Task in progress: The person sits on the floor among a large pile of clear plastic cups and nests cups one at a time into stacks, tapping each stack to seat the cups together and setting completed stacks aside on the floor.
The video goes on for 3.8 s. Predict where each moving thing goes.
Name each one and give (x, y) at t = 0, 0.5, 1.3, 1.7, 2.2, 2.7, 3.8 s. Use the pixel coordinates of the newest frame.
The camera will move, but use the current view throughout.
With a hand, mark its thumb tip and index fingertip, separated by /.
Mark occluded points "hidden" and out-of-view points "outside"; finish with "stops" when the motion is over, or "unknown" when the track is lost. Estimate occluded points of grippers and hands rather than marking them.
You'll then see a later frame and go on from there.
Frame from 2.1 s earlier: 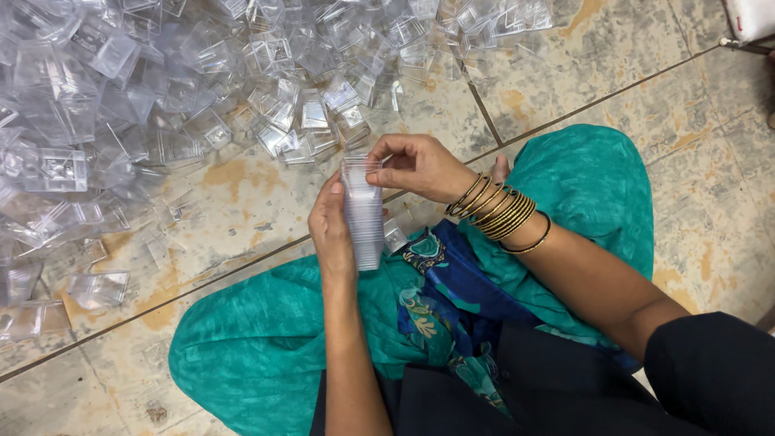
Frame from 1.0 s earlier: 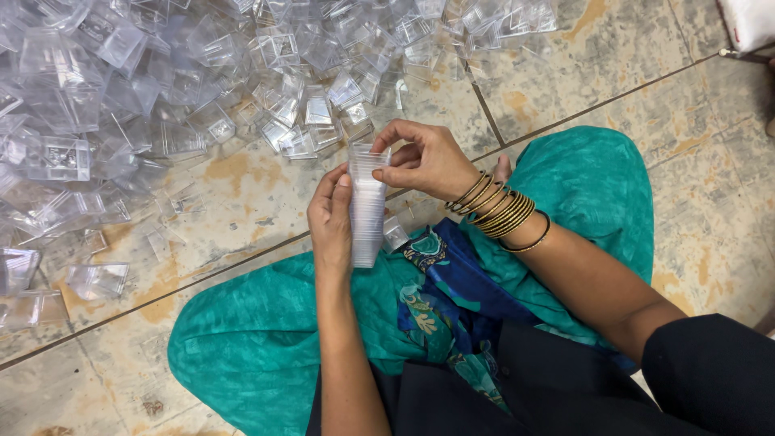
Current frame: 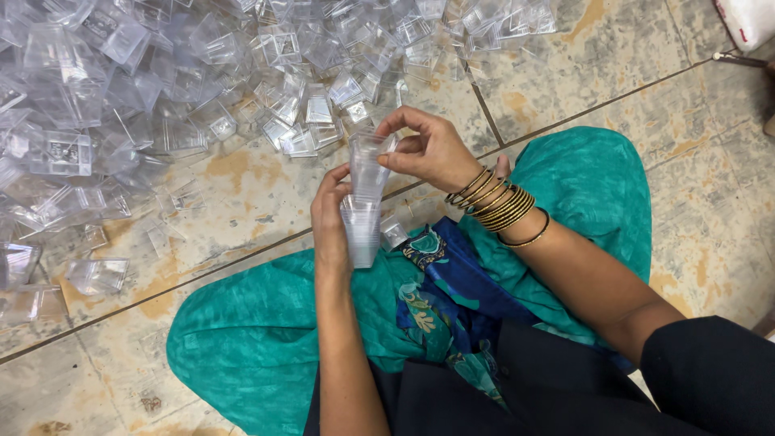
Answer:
tall stack of clear plastic cups: (364, 206) (365, 205) (365, 204) (353, 224) (315, 208) (347, 208) (366, 212)
left hand: (344, 178)/(356, 164) (348, 174)/(367, 175) (346, 177)/(361, 174) (334, 179)/(347, 175) (245, 197)/(276, 172) (311, 176)/(331, 162) (360, 178)/(360, 169)
right hand: (384, 160)/(381, 136) (379, 171)/(374, 141) (384, 150)/(381, 120) (397, 128)/(393, 108) (383, 241)/(351, 190) (364, 167)/(355, 149) (375, 152)/(372, 153)

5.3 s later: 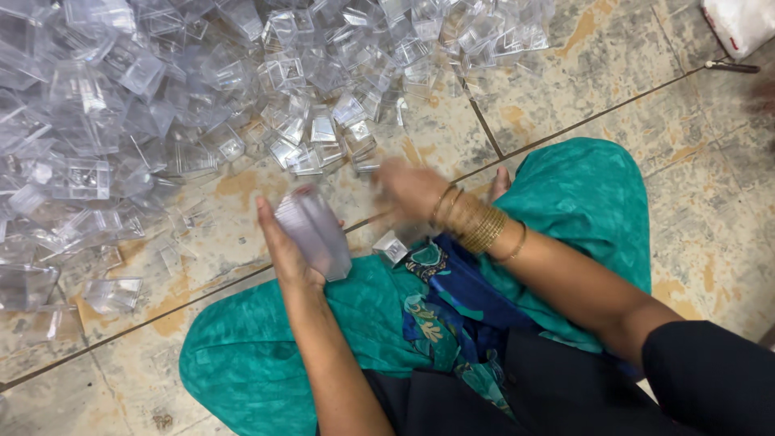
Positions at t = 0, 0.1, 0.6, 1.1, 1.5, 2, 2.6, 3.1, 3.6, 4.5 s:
tall stack of clear plastic cups: (315, 233) (325, 234) (347, 246) (344, 239) (331, 219) (345, 180) (354, 180) (348, 207) (336, 193) (353, 190)
left hand: (255, 199)/(306, 188) (277, 194)/(320, 188) (312, 191)/(349, 205) (294, 195)/(327, 201) (216, 239)/(282, 208) (338, 251)/(318, 220) (363, 257)/(339, 218) (361, 242)/(331, 218) (362, 217)/(319, 180) (365, 213)/(312, 172)
right hand: (380, 220)/(381, 186) (371, 170)/(388, 150) (369, 195)/(367, 206) (362, 197)/(347, 198) (362, 176)/(343, 188) (377, 145)/(358, 154) (375, 148)/(366, 156) (354, 183)/(349, 180) (377, 177)/(364, 162) (380, 147)/(358, 159)

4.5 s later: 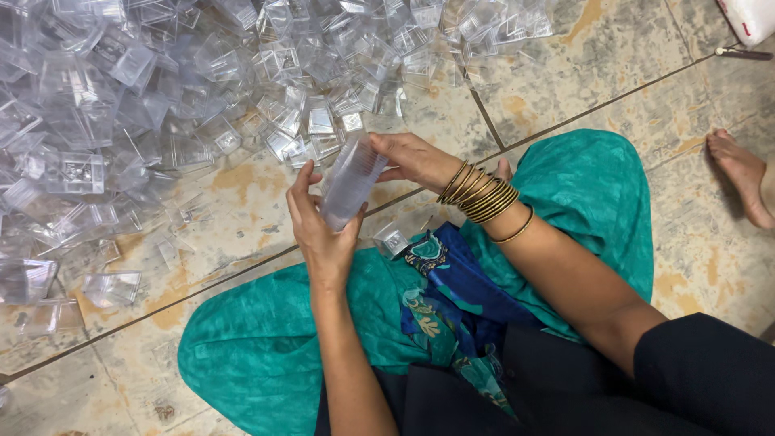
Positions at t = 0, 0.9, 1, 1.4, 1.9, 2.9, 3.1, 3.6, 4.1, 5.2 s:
tall stack of clear plastic cups: (351, 183) (332, 202) (331, 207) (363, 194) (719, 80) (711, 105) stops
left hand: (364, 206)/(310, 165) (312, 210)/(267, 182) (325, 199)/(263, 199) (347, 240)/(326, 184) (308, 188)/(287, 177) (250, 205)/(272, 203) (255, 202)/(273, 201) (280, 187)/(292, 186) (287, 177)/(303, 175) (337, 175)/(336, 157)
right hand: (378, 138)/(356, 151) (385, 216)/(352, 160) (385, 229)/(355, 180) (369, 252)/(350, 212) (656, 83)/(720, 89) (435, 122)/(416, 90) (305, 92)/(271, 58) (321, 66)/(296, 20) (299, 13)/outside (402, 39)/(392, 38)

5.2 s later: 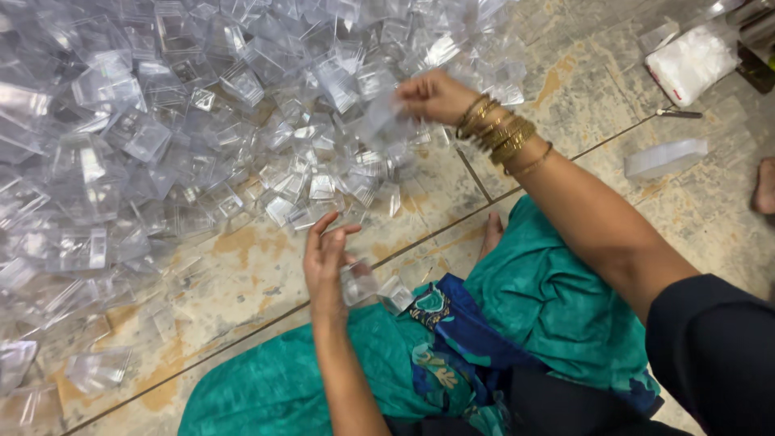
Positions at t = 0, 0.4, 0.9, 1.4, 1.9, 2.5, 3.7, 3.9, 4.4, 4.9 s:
stack of clear plastic cups: (357, 282) (371, 285) (362, 292) (356, 293) (357, 290) (355, 284) (344, 285) (345, 286) (360, 292) (268, 316)
short stack of clear plastic cups: (381, 121) (361, 215) (351, 219) (346, 226) (341, 220) (322, 208) (268, 291) stops
clear plastic cup: hidden hidden hidden (364, 189) (364, 184) (353, 164) (354, 183) (354, 186) (348, 224) (389, 278)
left hand: (339, 235)/(335, 217) (364, 233)/(359, 210) (340, 240)/(354, 218) (334, 247)/(343, 217) (333, 241)/(334, 213) (337, 238)/(312, 207) (314, 238)/(319, 218) (317, 236)/(323, 220) (351, 239)/(341, 228) (184, 307)/(236, 263)
right hand: (394, 108)/(385, 107) (369, 196)/(362, 203) (373, 202)/(351, 194) (378, 182)/(356, 169) (380, 174)/(357, 160) (383, 157)/(360, 142) (383, 177)/(363, 177) (382, 175)/(365, 179) (371, 220)/(351, 197) (399, 305)/(376, 273)

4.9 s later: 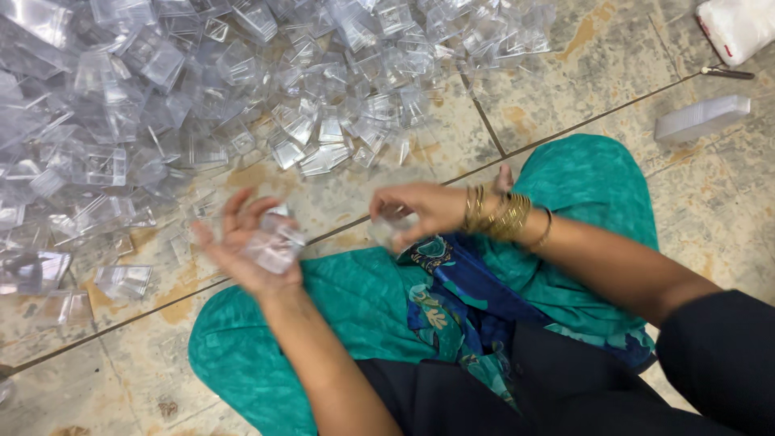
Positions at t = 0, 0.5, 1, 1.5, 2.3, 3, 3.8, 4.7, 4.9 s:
stack of clear plastic cups: (274, 246) (220, 258) (310, 239) (336, 211) (337, 216) (338, 212) (353, 219) (330, 212) (352, 223)
short stack of clear plastic cups: (276, 226) (276, 226) (334, 193) hidden hidden hidden hidden hidden hidden
left hand: (196, 227)/(245, 194) (154, 269)/(194, 237) (280, 198)/(311, 209) (295, 178)/(343, 183) (298, 177)/(342, 189) (305, 172)/(345, 184) (323, 179)/(356, 199) (282, 185)/(321, 181) (318, 177)/(359, 191)
right hand: (400, 249)/(381, 218) (325, 248)/(298, 210) (333, 174)/(317, 171) (360, 104)/(354, 95) (402, 86)/(400, 81) (368, 110)/(372, 108) (362, 165)/(339, 138) (396, 146)/(390, 133) (368, 144)/(354, 144)

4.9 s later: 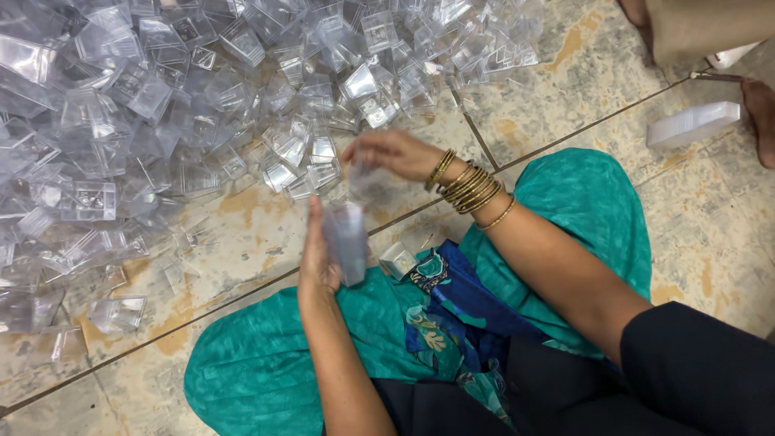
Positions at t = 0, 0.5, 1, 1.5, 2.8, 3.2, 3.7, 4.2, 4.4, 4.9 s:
stack of clear plastic cups: (346, 242) (360, 246) (356, 241) (354, 243) (339, 230) (307, 220) (291, 218) (323, 217) (328, 211) (366, 190)
left hand: (310, 199)/(353, 209) (335, 196)/(373, 210) (323, 198)/(362, 205) (320, 200)/(348, 197) (285, 202)/(318, 207) (259, 211)/(302, 206) (253, 213)/(292, 208) (285, 208)/(317, 212) (292, 209)/(317, 202) (380, 221)/(340, 177)
right hand: (359, 165)/(346, 164) (350, 176)/(331, 178) (350, 181)/(328, 167) (345, 174)/(318, 156) (345, 188)/(334, 190) (342, 187)/(321, 168) (352, 161)/(336, 136) (359, 135)/(349, 146) (350, 167)/(334, 167) (398, 150)/(377, 149)

